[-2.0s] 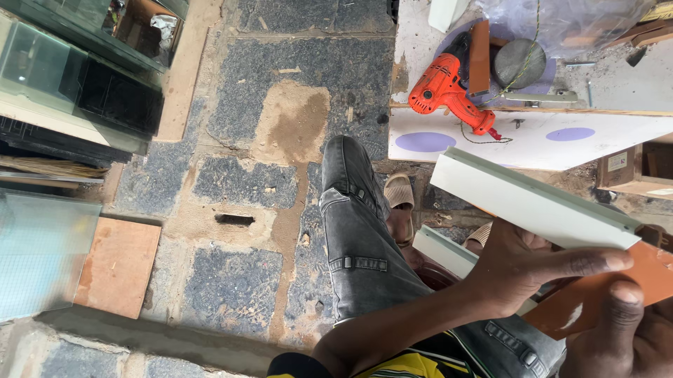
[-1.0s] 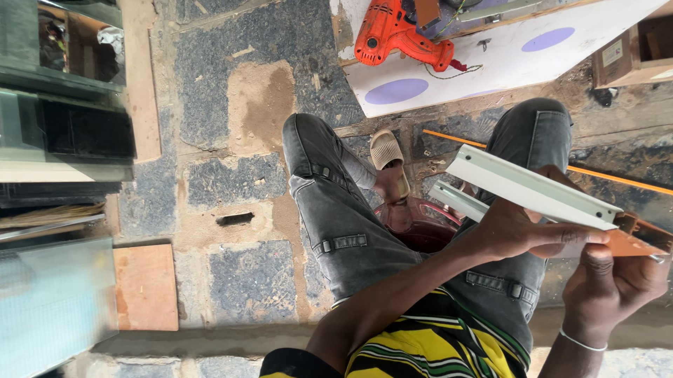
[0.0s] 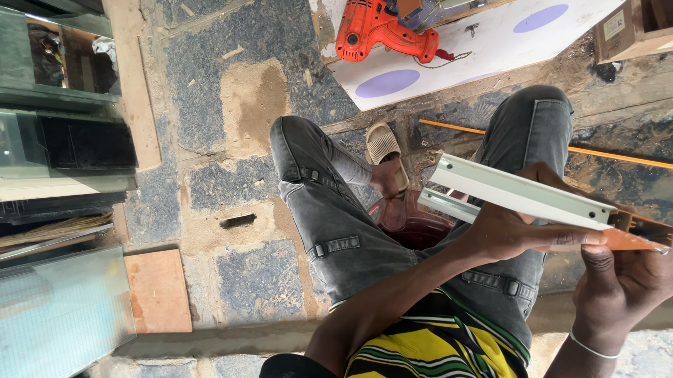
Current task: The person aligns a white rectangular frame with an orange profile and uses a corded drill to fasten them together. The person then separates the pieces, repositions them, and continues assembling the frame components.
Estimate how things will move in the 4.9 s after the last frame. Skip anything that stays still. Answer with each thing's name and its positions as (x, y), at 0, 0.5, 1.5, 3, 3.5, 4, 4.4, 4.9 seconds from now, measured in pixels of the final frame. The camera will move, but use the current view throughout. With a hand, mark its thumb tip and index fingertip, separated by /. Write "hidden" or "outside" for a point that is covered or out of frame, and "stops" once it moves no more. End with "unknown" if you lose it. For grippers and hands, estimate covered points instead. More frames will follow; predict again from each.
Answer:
white and orange aluminium frame assembly: (545, 201) (542, 198) (543, 199) (543, 193) (547, 195) (541, 186) stops
left hand: (578, 239)/(569, 211) (579, 232)/(566, 212) (577, 232)/(574, 207) (570, 238)/(577, 218) (573, 239)/(584, 213) (564, 233)/(577, 205) (563, 230)/(570, 202) (559, 233)/(569, 198)
right hand: (586, 242)/(611, 228) (588, 235)/(609, 227) (641, 262)/(616, 256) (637, 270)/(632, 244) (642, 275)/(618, 245) (640, 275)/(620, 247) (625, 267)/(605, 244) (628, 280)/(605, 269)

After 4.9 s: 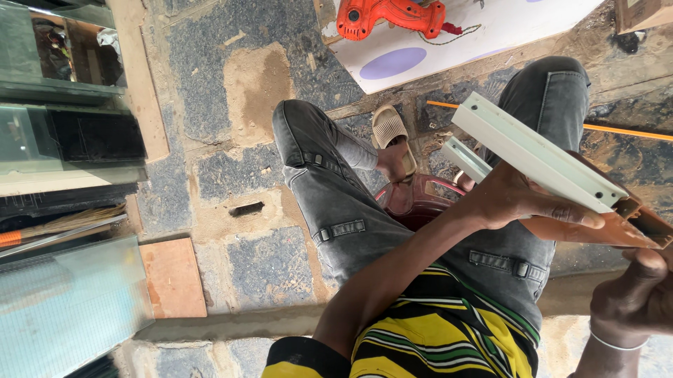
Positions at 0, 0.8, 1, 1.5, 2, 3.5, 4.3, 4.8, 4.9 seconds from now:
white and orange aluminium frame assembly: (555, 170) (555, 166) (557, 159) (566, 164) (560, 159) (558, 157) (538, 205) (537, 197) (539, 195)
left hand: (572, 218)/(583, 180) (573, 215)/(584, 183) (574, 213)/(584, 178) (581, 218)/(593, 186) (578, 215)/(589, 185) (579, 219)/(588, 189) (555, 258)/(584, 237) (554, 259)/(578, 234) (550, 258)/(577, 235)
right hand: (647, 266)/(623, 255) (651, 262)/(614, 269) (638, 270)/(625, 262) (638, 263)/(615, 272) (631, 259)/(620, 260) (639, 258)/(636, 258) (624, 302)/(598, 287) (585, 286)/(577, 281) (586, 284)/(579, 278)

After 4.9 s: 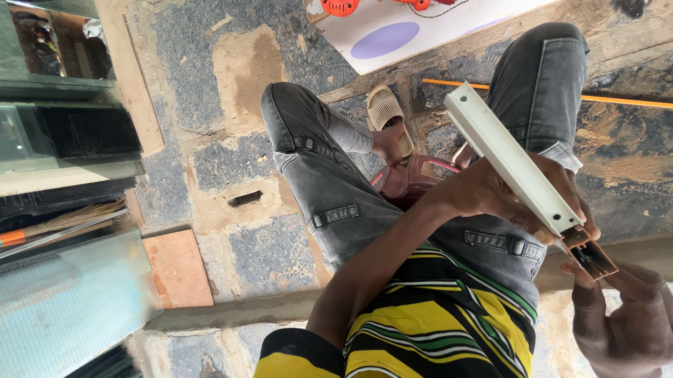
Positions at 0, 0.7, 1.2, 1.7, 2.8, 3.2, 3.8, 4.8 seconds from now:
right hand: (579, 264)/(573, 258) (571, 268)/(569, 255) (583, 258)/(575, 248) (577, 269)/(600, 266) (589, 268)/(591, 265) (593, 267)/(594, 265) (598, 274)/(586, 266) (597, 270)/(583, 261)

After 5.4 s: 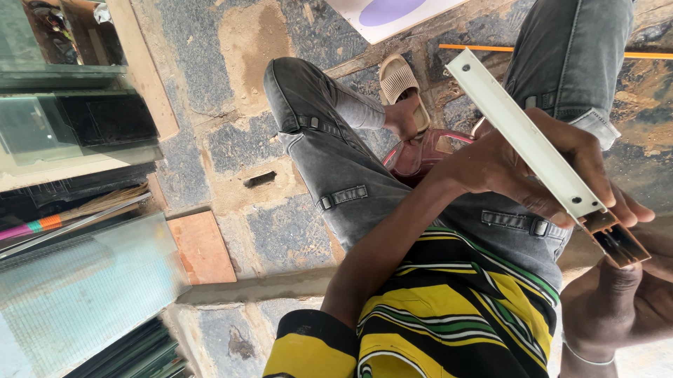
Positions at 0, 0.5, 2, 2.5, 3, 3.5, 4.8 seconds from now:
white and orange aluminium frame assembly: (539, 152) (545, 153) (550, 157) (551, 158) (555, 160) (554, 159) (553, 147)
left hand: (565, 226)/(606, 201) (566, 229)/(608, 201) (576, 230)/(614, 204) (573, 232)/(611, 206) (576, 236)/(620, 213) (578, 235)/(609, 210) (577, 223)/(620, 188)
right hand: (626, 260)/(609, 249) (631, 261)/(611, 244) (657, 263)/(597, 276) (630, 267)/(605, 242) (628, 260)/(620, 246) (644, 266)/(624, 285) (595, 232)/(645, 204)

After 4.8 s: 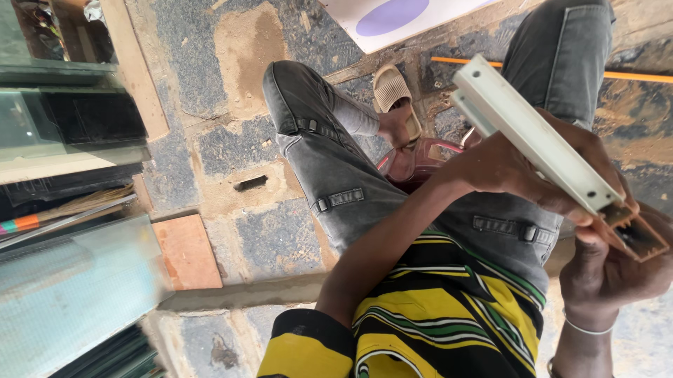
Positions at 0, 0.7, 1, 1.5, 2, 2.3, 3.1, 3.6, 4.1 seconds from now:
white and orange aluminium frame assembly: (551, 151) (472, 95) (443, 79) (399, 93) (356, 97) (354, 104) (353, 102) (383, 107) (356, 81)
orange corded drill: hidden outside outside outside outside outside outside (615, 103) (570, 103)
small metal screw: hidden (539, 141) (500, 119) (456, 123) (400, 101) (398, 108) (425, 116) (442, 122) hidden
left hand: (574, 223)/(615, 190) (487, 118)/(503, 96) (467, 98)/(491, 81) (411, 107)/(433, 95) (360, 96)/(374, 91) (360, 105)/(375, 101) (357, 105)/(376, 95) (387, 112)/(404, 98) (366, 91)/(381, 83)
right hand: (587, 234)/(633, 208) (485, 145)/(519, 116) (453, 125)/(482, 102) (415, 134)/(429, 101) (365, 14)/outside outside outside (594, 115)/(591, 100) (484, 132)/(481, 110)

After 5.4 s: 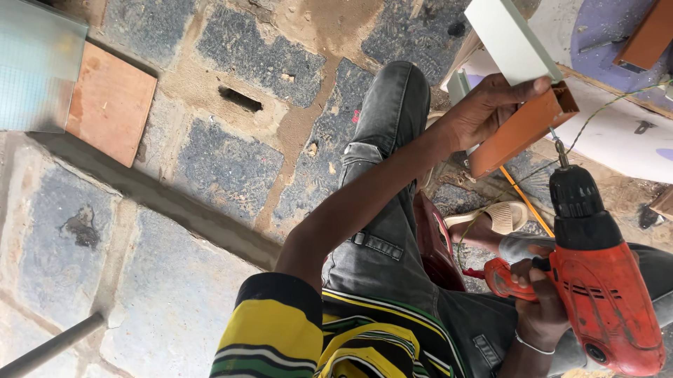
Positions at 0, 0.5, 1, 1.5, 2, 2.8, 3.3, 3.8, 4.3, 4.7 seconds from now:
orange corded drill: (597, 286) (605, 284) (624, 270) (617, 266) (616, 271) (610, 274) (614, 273) (615, 277) (616, 274) (617, 269)
small metal screw: (553, 134) (559, 132) (567, 131) (558, 131) stops
left hand: (534, 90)/(531, 104) (539, 88)/(536, 103) (534, 97)/(509, 107) (533, 97)/(547, 80) (536, 94)/(528, 105) (533, 92)/(549, 82) (531, 92)/(550, 80) (531, 96)/(548, 84) (530, 98)/(552, 69) (529, 94)/(550, 72)
right hand: (535, 274)/(533, 252) (541, 275)/(540, 259) (568, 282)/(556, 272) (568, 281)/(558, 272) (563, 277)/(554, 273) (552, 275)/(541, 263) (559, 277)/(548, 271) (560, 280)/(552, 274) (564, 282)/(553, 276) (565, 280)/(558, 264)

